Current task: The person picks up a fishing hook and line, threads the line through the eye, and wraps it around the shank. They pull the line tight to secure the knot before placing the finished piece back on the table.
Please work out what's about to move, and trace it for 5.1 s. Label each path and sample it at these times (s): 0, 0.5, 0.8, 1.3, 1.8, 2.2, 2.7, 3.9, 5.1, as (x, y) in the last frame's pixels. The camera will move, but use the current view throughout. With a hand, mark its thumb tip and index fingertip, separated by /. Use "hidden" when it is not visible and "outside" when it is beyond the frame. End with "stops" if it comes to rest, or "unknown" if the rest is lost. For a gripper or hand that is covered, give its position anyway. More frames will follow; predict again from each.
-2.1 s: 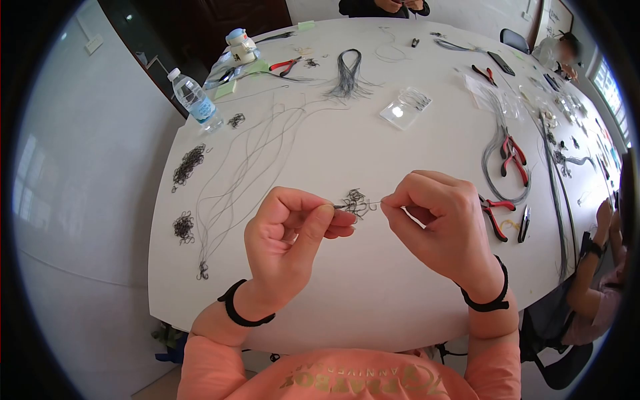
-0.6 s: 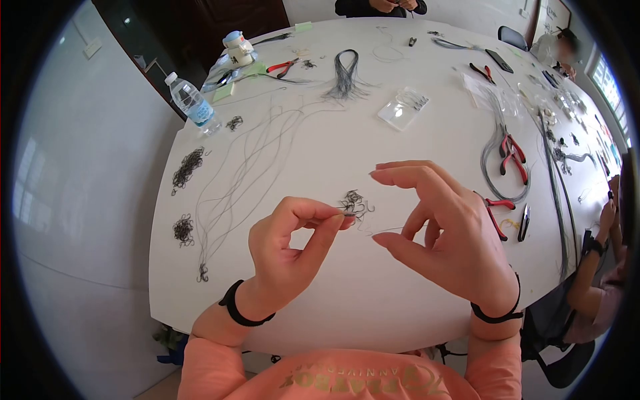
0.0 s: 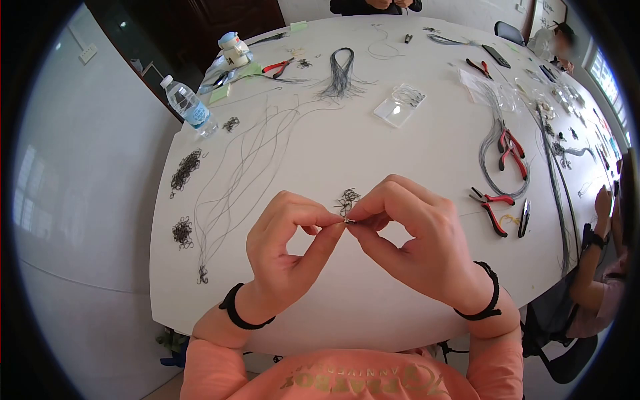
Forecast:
fishing hook with gray line: (347, 221) (346, 227) (347, 221) (349, 215) (342, 219) (349, 213) (344, 222) (354, 207) (348, 214)
left hand: (335, 221)/(329, 222) (337, 227)/(331, 228) (335, 223)/(332, 222) (328, 220)/(333, 212) (328, 223)/(331, 215) (313, 208)/(324, 202) (329, 222)/(332, 222) (322, 211)/(326, 207) (332, 220)/(327, 220)
right hand: (358, 228)/(364, 217) (360, 235)/(367, 232) (358, 228)/(366, 227) (367, 220)/(373, 221) (361, 224)/(368, 221) (370, 220)/(375, 221) (361, 228)/(369, 224) (374, 211)/(376, 207) (364, 220)/(368, 213)

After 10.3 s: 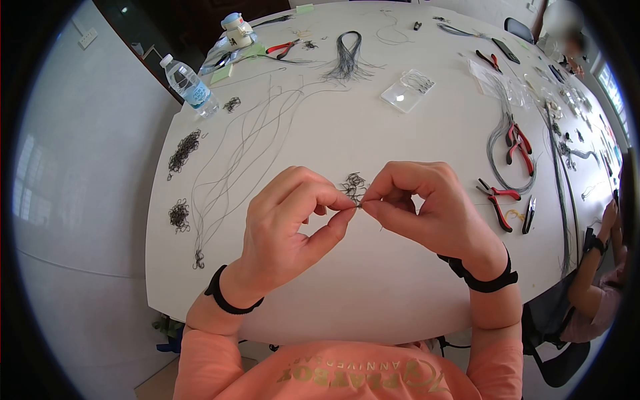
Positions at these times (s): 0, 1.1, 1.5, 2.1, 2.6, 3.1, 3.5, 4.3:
fishing hook with gray line: (358, 205) (359, 208) (358, 208) (374, 224) (202, 272) (196, 255) (200, 258) hidden
right hand: (374, 208)/(378, 205) (374, 209)/(380, 207) (374, 209)/(380, 207) (387, 230)/(387, 223) (478, 202)/(476, 196) (324, 89)/(309, 58) (446, 184)/(428, 157) (498, 159)/(502, 163)

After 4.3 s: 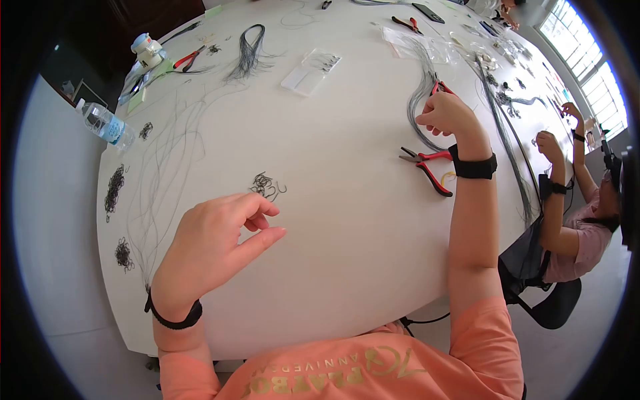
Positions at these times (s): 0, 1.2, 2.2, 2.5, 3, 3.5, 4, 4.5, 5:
fishing hook with gray line: (184, 83) (184, 83) (184, 83) (184, 83) (185, 78) (239, 178) (248, 198) (252, 208) (243, 204)
left hand: (270, 233)/(266, 217) (263, 251)/(259, 228) (181, 96)/(178, 96) (181, 82)/(181, 81) (184, 81)/(180, 82) (223, 186)/(220, 177) (229, 206)/(226, 195) (228, 211)/(228, 207) (228, 212)/(224, 201)
right hand: (423, 122)/(429, 125) (444, 108)/(447, 111) (440, 104)/(442, 107) (448, 103)/(447, 103) (433, 106)/(431, 98) (261, 196)/(265, 180) (264, 201)/(266, 197) (260, 201)/(265, 222) (256, 206)/(259, 216)

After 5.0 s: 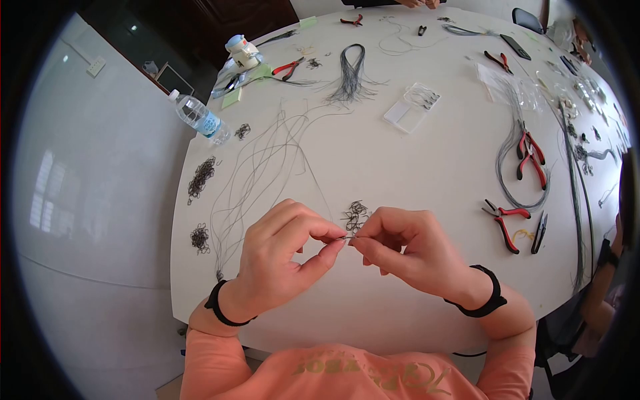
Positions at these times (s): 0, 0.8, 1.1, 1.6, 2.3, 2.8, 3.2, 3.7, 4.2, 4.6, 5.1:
fishing hook with gray line: (348, 237) (306, 182) (256, 68) (265, 121) (255, 98) (263, 129) (254, 99) hidden hidden hidden hidden
left hand: (333, 241)/(336, 235) (299, 179)/(294, 177) (255, 72)/(253, 71) (259, 120)/(261, 117) (252, 98)/(251, 99) (262, 127)/(256, 131) (238, 76)/(238, 78) (275, 132)/(275, 130) (313, 149)/(317, 145) (298, 178)/(298, 154) (344, 274)/(360, 247)
right hand: (361, 243)/(361, 251) (394, 244)/(402, 223) (407, 248)/(414, 229) (414, 244)/(419, 225) (417, 246)/(421, 224) (419, 247)/(423, 225) (419, 243)/(423, 221) (421, 247)/(424, 225) (443, 249)/(445, 222) (546, 188)/(548, 176) (508, 184)/(511, 183)

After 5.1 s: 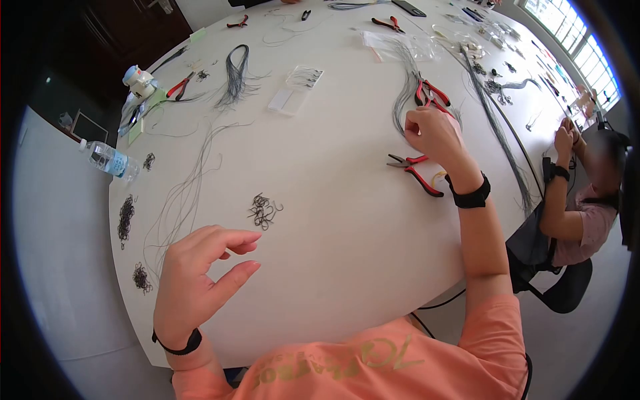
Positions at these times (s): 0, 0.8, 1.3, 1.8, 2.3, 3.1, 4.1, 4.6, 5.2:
thin gray fishing line: hidden hidden (301, 267) (263, 237) (292, 264) (329, 219) (302, 248) (303, 243) (307, 247)
thin gray fishing line: hidden hidden (298, 285) (297, 311) (281, 313) stops
left hand: (247, 266)/(252, 236) (275, 268)/(281, 252) (301, 246)/(314, 249) (252, 235)/(267, 252) (271, 274)/(285, 277) (241, 243)/(244, 223) (293, 259)/(304, 239) (289, 250)/(295, 242) (295, 252)/(300, 244)
right hand: (410, 133)/(414, 131) (396, 144)/(403, 142) (317, 277)/(325, 274) (321, 313)/(327, 307) (305, 227)/(293, 234) (346, 220)/(346, 219) (313, 251)/(316, 251) (313, 247)/(317, 242) (313, 248)/(320, 245)

